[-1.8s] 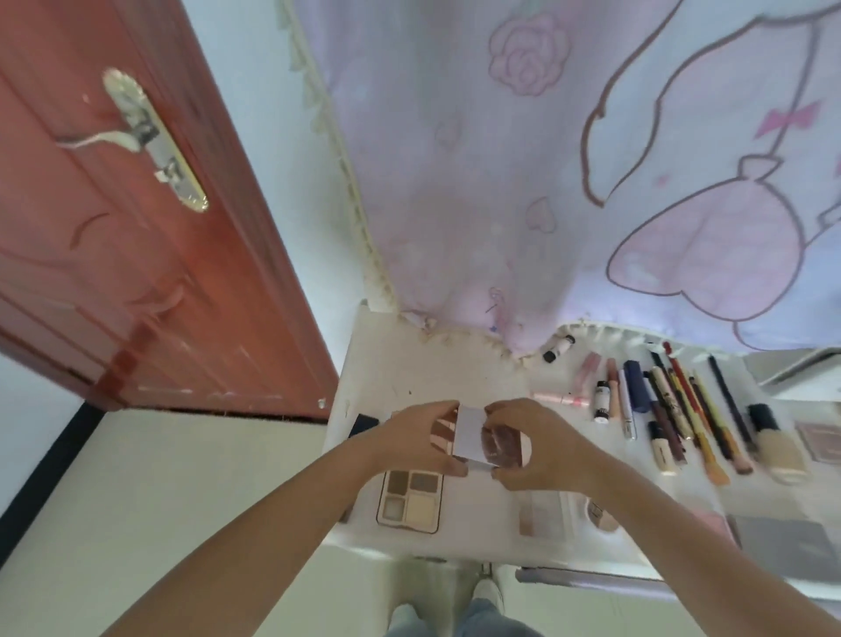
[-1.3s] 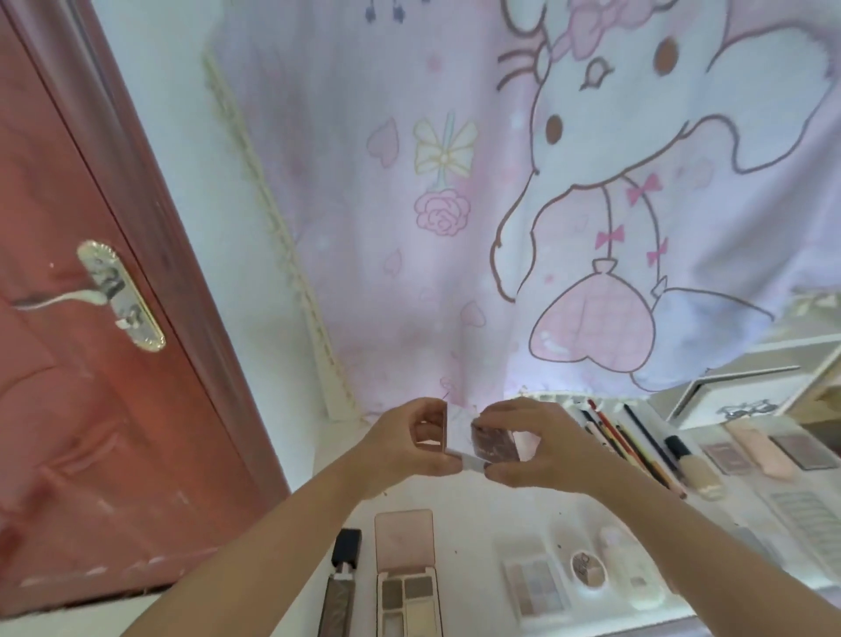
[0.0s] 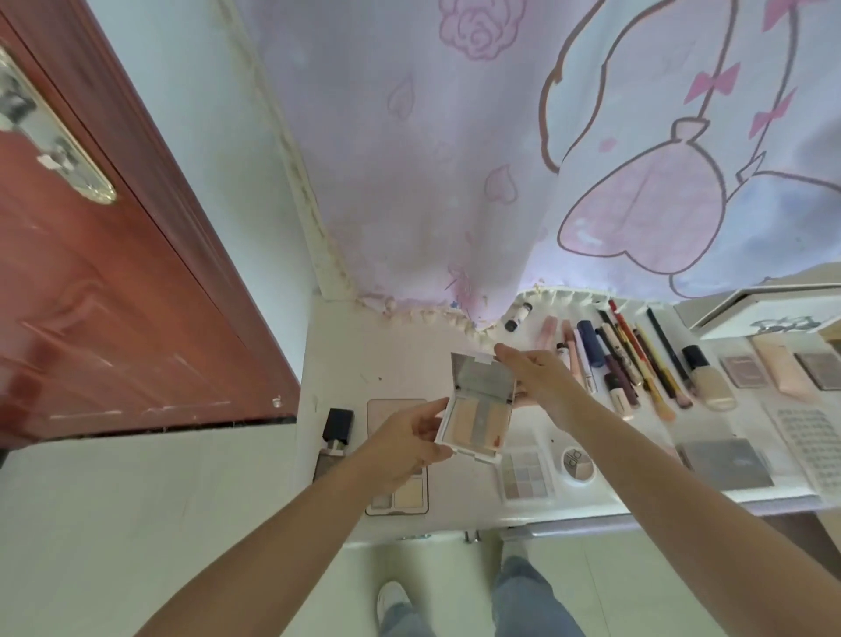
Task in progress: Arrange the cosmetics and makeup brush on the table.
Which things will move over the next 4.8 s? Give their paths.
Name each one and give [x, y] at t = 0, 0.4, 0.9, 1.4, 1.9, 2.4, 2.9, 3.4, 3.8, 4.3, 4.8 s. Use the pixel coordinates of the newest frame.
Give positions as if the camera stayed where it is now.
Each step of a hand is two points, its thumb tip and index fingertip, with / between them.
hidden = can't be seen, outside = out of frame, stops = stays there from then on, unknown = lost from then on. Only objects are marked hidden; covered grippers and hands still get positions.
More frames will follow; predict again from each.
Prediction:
white mirrored powder compact: [477, 414] [483, 466] [474, 464] [497, 471] stops
clear nine-colour eyeshadow palette: [523, 475] [523, 475] [523, 475] [523, 475] [518, 481] [610, 395] [668, 355] [652, 327] [692, 349] [607, 350] [606, 387]
left hand: [445, 459]/[457, 400] [473, 520]/[455, 471] [456, 528]/[447, 519] [457, 531]/[456, 523] [507, 513]/[473, 477] [597, 433]/[568, 372] [648, 412]/[615, 333] [615, 367]/[592, 324] [687, 399]/[607, 366] [558, 377]/[565, 370] [553, 428]/[558, 405]
right hand: [487, 348]/[485, 381] [479, 387]/[503, 426] [465, 394]/[490, 427] [473, 429]/[479, 431] [536, 507]/[507, 464] [634, 430]/[609, 387] [726, 392]/[617, 320] [663, 334]/[662, 310] [735, 337]/[663, 334] [612, 370]/[609, 340] [612, 365]/[610, 360]

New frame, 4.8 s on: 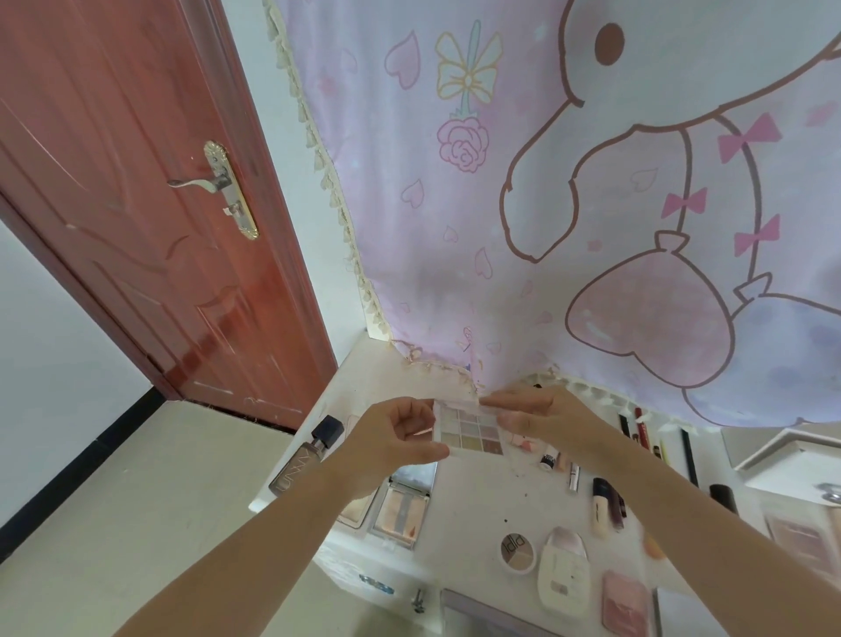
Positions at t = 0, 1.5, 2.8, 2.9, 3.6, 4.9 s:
clear nine-colour eyeshadow palette: [470, 429] [458, 530] stops
round concealer pot: [516, 553] [513, 551] [525, 419] [525, 424] [528, 451] [500, 529]
round clear lid with lettering: [516, 550] [513, 548] [513, 413] [515, 417] [521, 446] [510, 520]
left hand: [435, 460]/[432, 434] [417, 551]/[421, 545] [517, 403]/[511, 382] [519, 405]/[515, 388] [528, 416]/[519, 434] [494, 527]/[507, 521]
right hand: [485, 413]/[474, 404] [493, 566]/[498, 517] [534, 382]/[497, 420] [536, 386]/[502, 426] [545, 408]/[515, 462] [510, 542]/[491, 504]

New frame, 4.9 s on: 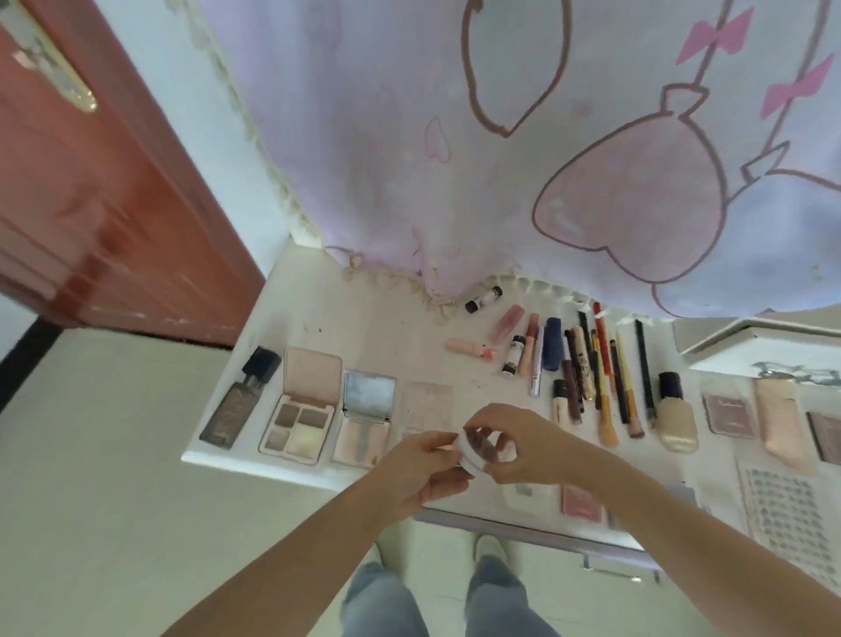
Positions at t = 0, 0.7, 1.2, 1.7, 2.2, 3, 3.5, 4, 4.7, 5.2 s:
round concealer pot: [470, 456] [475, 477] stops
cream oval lotion bottle: [527, 494] [527, 494] [527, 494] [545, 478] [607, 417] [652, 377] [608, 418] [563, 492] [537, 492] [536, 490]
translucent pink bottle cap: [540, 456] [540, 456] [540, 456] [565, 458] [605, 388] [678, 326] [665, 351] [566, 428] [532, 442] [532, 444]
left hand: [464, 454]/[478, 448] [461, 510]/[447, 495] [464, 505]/[441, 489] [521, 512]/[499, 467] [598, 407]/[556, 415] [590, 346]/[553, 351] [561, 399]/[540, 395] [529, 476]/[522, 470] [512, 486]/[500, 490] [502, 503]/[487, 507]
right hand: [481, 467]/[459, 430] [497, 455]/[466, 429] [514, 428]/[490, 417] [554, 476]/[516, 450] [555, 361]/[576, 381] [613, 298]/[624, 338] [607, 376]/[603, 358] [563, 432]/[541, 428] [537, 437]/[524, 438] [554, 446]/[538, 422]

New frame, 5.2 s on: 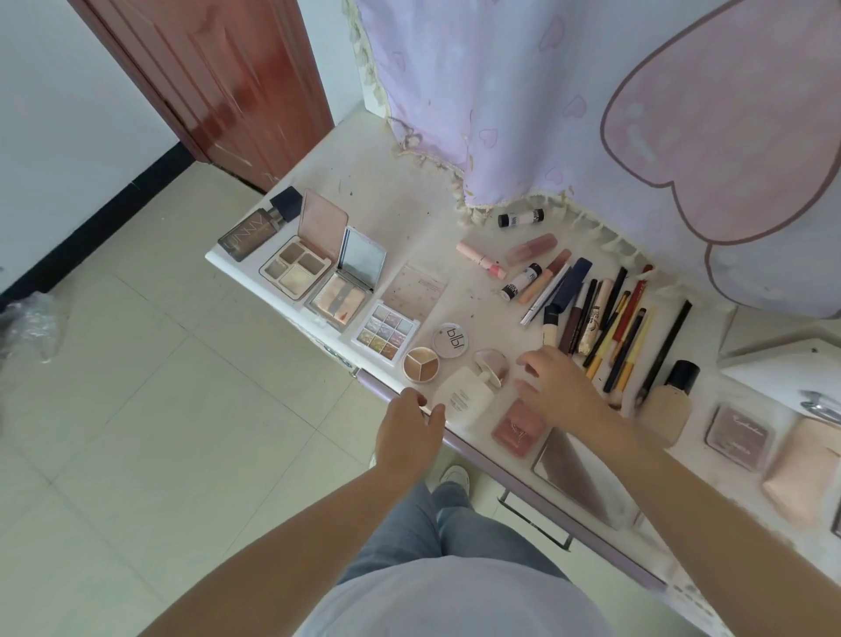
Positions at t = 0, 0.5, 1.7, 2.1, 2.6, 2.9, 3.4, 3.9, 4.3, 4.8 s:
small pink blush compact: [518, 427] [520, 413] [606, 397] [511, 438] [511, 439] [514, 434] stops
silver rectangular powder compact: [585, 481] [585, 481] [585, 481] [585, 481] [585, 481] [585, 481] [585, 480] [617, 516] [781, 512] hidden
left hand: [437, 399]/[424, 399] [473, 419]/[469, 390] [559, 456]/[644, 359] [474, 451]/[488, 418] [484, 453]/[488, 445] [489, 445]/[484, 437] [497, 487]/[506, 463] [551, 485]/[591, 428] [626, 370]/[650, 296] [632, 358]/[666, 265]
right hand: [512, 374]/[513, 350] [512, 431]/[515, 384] [663, 378]/[644, 337] [572, 384]/[552, 400] [553, 391]/[544, 393] [559, 381]/[551, 382] [586, 517]/[604, 455] [603, 529]/[628, 456] [666, 417]/[697, 370] [739, 443]/[683, 290]

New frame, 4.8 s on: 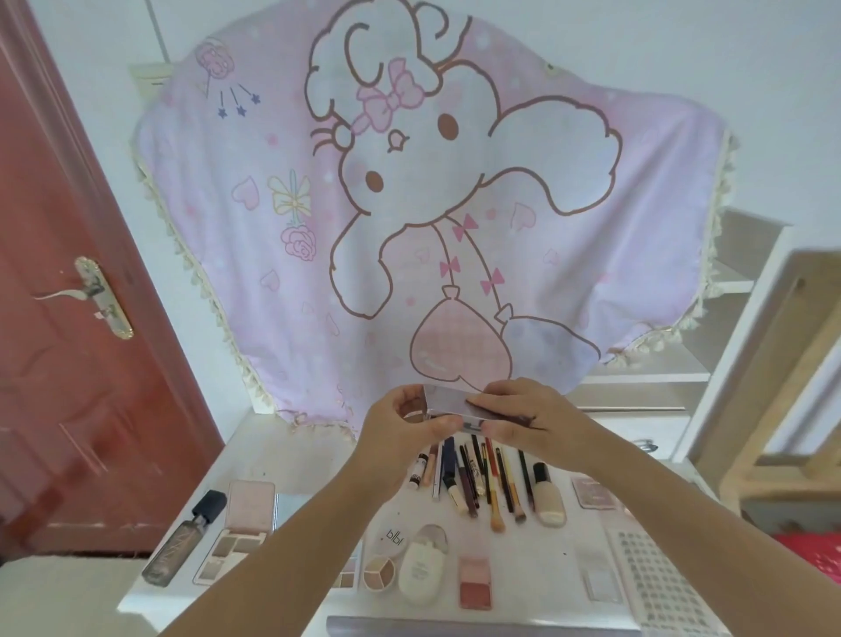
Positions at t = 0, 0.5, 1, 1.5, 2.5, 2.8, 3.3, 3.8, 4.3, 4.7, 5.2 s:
silver rectangular powder compact: [476, 407] [492, 429] [515, 487] [539, 557] stops
small clear case of white powder: [599, 579] [599, 579] [599, 579] [599, 579] [601, 580] [601, 492] [607, 383] [610, 448] [606, 586] stops
left hand: [454, 425]/[443, 391] [458, 453]/[461, 404] [468, 522]/[475, 478] [522, 606]/[499, 570] [525, 623]/[515, 616] [578, 518]/[559, 497] [576, 392]/[590, 382] [586, 453]/[600, 448] [514, 574]/[512, 581] [531, 575]/[527, 587] [634, 619]/[630, 621]
right hand: [473, 416]/[451, 396] [494, 403]/[476, 401] [538, 423]/[541, 441] [555, 509]/[543, 507] [600, 596]/[580, 565] [598, 510]/[585, 489] [611, 373]/[607, 374] [619, 426]/[617, 432] [610, 557]/[609, 571] [618, 547]/[621, 555] [670, 622]/[698, 590]

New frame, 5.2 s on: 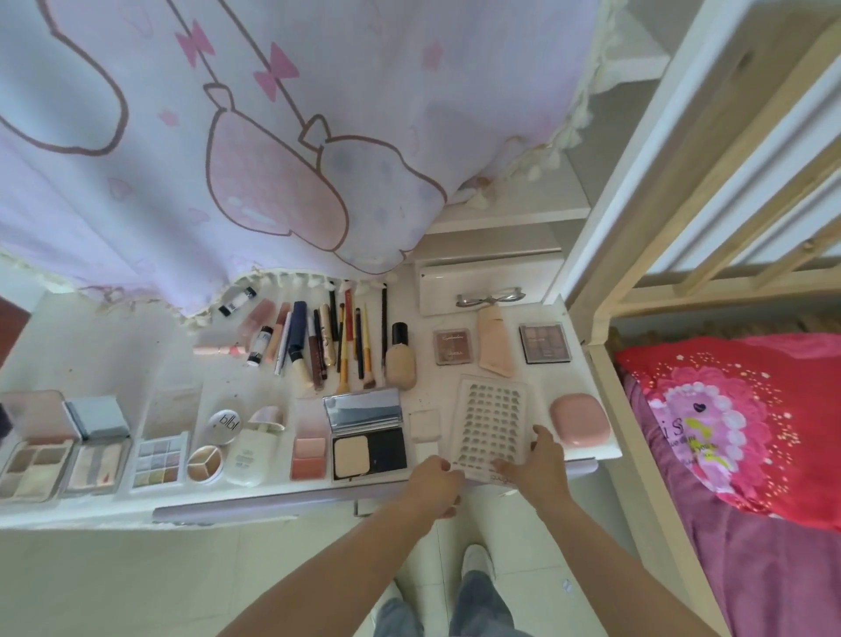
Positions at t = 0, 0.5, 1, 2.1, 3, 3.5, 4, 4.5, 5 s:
clear false eyelash box: [489, 428] [507, 443] [446, 251] [138, 149] outside outside outside [12, 360] [15, 368]
left hand: [458, 471]/[457, 470] [455, 408]/[452, 395] [394, 250]/[404, 224] [58, 167]/[55, 51] outside outside outside [2, 402]/[22, 367] outside/[16, 380]
right hand: [494, 465]/[531, 430] [543, 438]/[521, 421] [475, 318]/[454, 204] [157, 143]/[165, 147] [115, 350]/[88, 352] [13, 297]/[1, 299] [83, 301]/[81, 305] [115, 318]/[99, 329] [112, 323]/[119, 332]

